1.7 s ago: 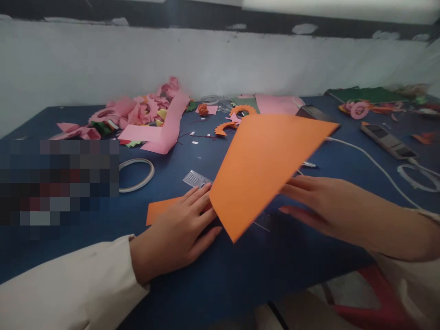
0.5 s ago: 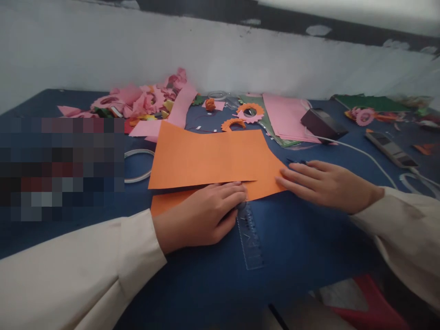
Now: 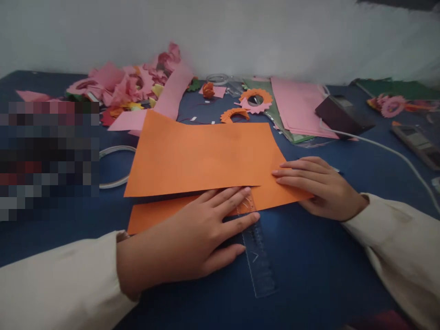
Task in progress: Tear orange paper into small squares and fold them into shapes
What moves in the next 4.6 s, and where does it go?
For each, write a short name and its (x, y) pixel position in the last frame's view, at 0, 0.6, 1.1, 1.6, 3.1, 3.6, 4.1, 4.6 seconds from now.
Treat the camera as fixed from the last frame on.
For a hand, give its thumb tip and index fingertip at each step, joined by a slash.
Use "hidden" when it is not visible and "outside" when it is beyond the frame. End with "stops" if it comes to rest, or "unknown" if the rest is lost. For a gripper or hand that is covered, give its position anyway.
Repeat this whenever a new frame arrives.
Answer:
large orange paper sheet: (210, 160) (207, 156) (208, 156) (202, 160) (193, 146) (199, 153) stops
clear plastic ruler: (256, 247) (257, 241) (258, 242) (257, 243) (248, 229) (209, 259) (221, 257) (226, 248)
orange paper strip: hidden hidden hidden hidden (171, 213) (194, 211) (192, 213) (189, 210)
left hand: (243, 249)/(262, 219) (241, 246)/(261, 216) (241, 244)/(261, 216) (244, 246)/(261, 216) (242, 253)/(260, 221) (199, 267)/(223, 233) (214, 265)/(235, 234) (216, 255)/(238, 229)
right hand: (293, 189)/(276, 182) (295, 187)/(279, 182) (295, 188)/(278, 182) (293, 198)/(282, 198) (267, 111)/(260, 112) (271, 217)/(272, 221) (262, 211)/(265, 207) (262, 209)/(249, 204)

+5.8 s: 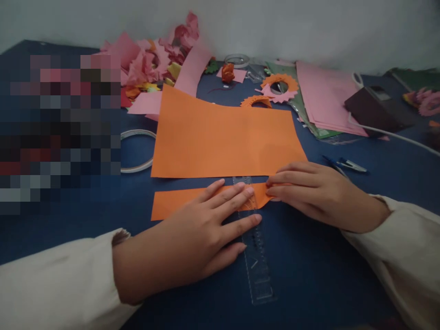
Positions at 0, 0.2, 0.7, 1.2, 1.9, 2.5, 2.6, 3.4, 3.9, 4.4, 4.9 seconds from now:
clear plastic ruler: (253, 238) (253, 240) (242, 246) (223, 248) (223, 248) (224, 247) (224, 246) (225, 249) (224, 250) (212, 251) (194, 259)
orange paper strip: (206, 199) (202, 199) (196, 201) (205, 203) (206, 201) (205, 200) (205, 201) (194, 199) (191, 202) (217, 205) (210, 207)
bunch of small orange paper squares: hidden hidden (252, 161) (250, 197) (245, 193) (245, 192) (245, 192) (235, 190) (231, 189) (233, 171) (234, 207)
left hand: (244, 244)/(263, 220) (245, 246)/(261, 219) (234, 250)/(251, 224) (221, 247)/(236, 226) (220, 246)/(236, 224) (222, 255)/(237, 226) (223, 256)/(238, 225) (226, 256)/(238, 224) (225, 260)/(237, 227) (212, 260)/(227, 232) (191, 252)/(210, 236)
right hand: (283, 198)/(270, 196) (275, 191)/(265, 193) (262, 167)/(255, 167) (283, 211)/(263, 205) (272, 208)/(253, 205) (274, 212)/(253, 204) (272, 211)/(253, 204) (245, 190)/(238, 190) (241, 179)/(232, 184) (243, 176)/(239, 174) (251, 218)/(240, 211)

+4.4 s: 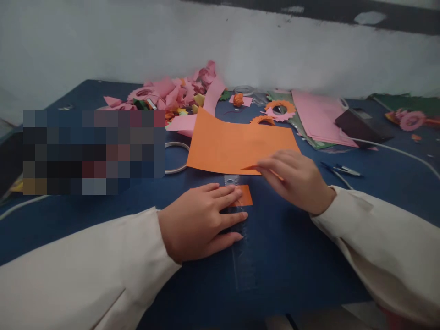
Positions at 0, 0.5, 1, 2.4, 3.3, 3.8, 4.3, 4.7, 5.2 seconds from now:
clear plastic ruler: (239, 230) (227, 234) (224, 234) (225, 228) (225, 228) (225, 228) (225, 231) (227, 233) (199, 242)
orange paper strip: (241, 195) (235, 196) (233, 197) (237, 194) (235, 194) (234, 194) (227, 196) (225, 200) (213, 200)
bunch of small orange paper squares: (252, 169) (254, 196) (246, 191) (248, 186) (246, 186) (246, 185) (240, 187) (233, 163) (232, 189)
left hand: (241, 234)/(248, 218) (226, 226)/(236, 220) (226, 226)/(236, 220) (233, 234)/(235, 216) (232, 236)/(234, 217) (233, 236)/(235, 216) (235, 239)/(235, 217) (232, 243)/(235, 219) (209, 229)/(212, 219)
right hand: (261, 172)/(257, 171) (269, 201)/(258, 201) (266, 207)/(251, 201) (261, 200)/(249, 196) (263, 200)/(249, 197) (261, 200)/(248, 198) (247, 183)/(242, 188) (245, 169)/(243, 168) (245, 206)/(240, 201)

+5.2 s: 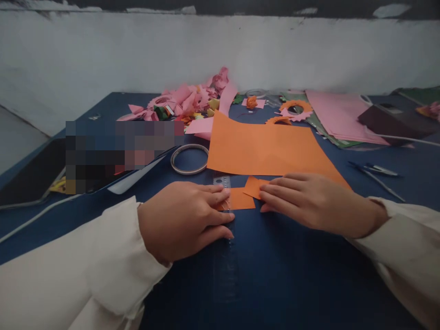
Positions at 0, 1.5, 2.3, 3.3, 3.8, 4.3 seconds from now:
large orange paper sheet: (268, 149) (268, 149) (268, 149) (268, 149) (120, 43) hidden
clear plastic ruler: (223, 243) (227, 234) (226, 235) (219, 188) (215, 212) (215, 212)
orange paper strip: (237, 199) (232, 196) (225, 201) hidden (224, 202) (224, 202)
left hand: (235, 229)/(236, 219) (227, 265)/(236, 217) (227, 267)/(236, 218) (234, 211)/(239, 197) (132, 57)/(112, 70) (81, 80)/(81, 73)
right hand: (272, 206)/(264, 200) (269, 202)/(252, 199) unknown

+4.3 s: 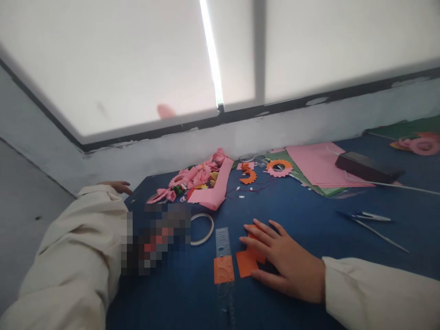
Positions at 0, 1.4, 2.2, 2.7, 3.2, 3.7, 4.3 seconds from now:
clear plastic ruler: (225, 275) hidden (303, 180) (313, 188) stops
bunch of small orange paper squares: (254, 253) (253, 251) (255, 232) (255, 235) (250, 226) (247, 217) (230, 220)
right hand: (254, 274)/(241, 240) (260, 257)/(247, 233) (304, 188)/(306, 179) (257, 236)/(247, 215) (263, 228)/(250, 226) (261, 222)/(247, 216) (238, 226)/(233, 229)

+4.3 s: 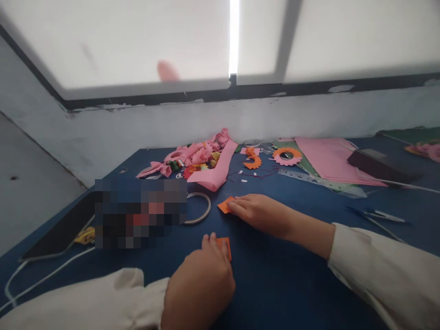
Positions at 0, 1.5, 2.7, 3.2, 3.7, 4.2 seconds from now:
bunch of small orange paper squares: (229, 204) (244, 214) (251, 220) (259, 205) (260, 200) (270, 234)
small orange paper square: (223, 248) hidden hidden (238, 216) (248, 246) (248, 246)
small orange paper square: hidden hidden hidden (250, 209) (249, 206) (239, 210)
left hand: (210, 260)/(223, 243) (236, 210)/(236, 218) (242, 214)/(240, 224) (232, 218)/(225, 233) (240, 215)/(236, 217) (235, 212)/(236, 222)
right hand: (237, 212)/(230, 215) (253, 217)/(254, 232) (249, 225)/(243, 234) (255, 202)/(253, 213) (257, 203)/(258, 212) (259, 221)/(247, 208)

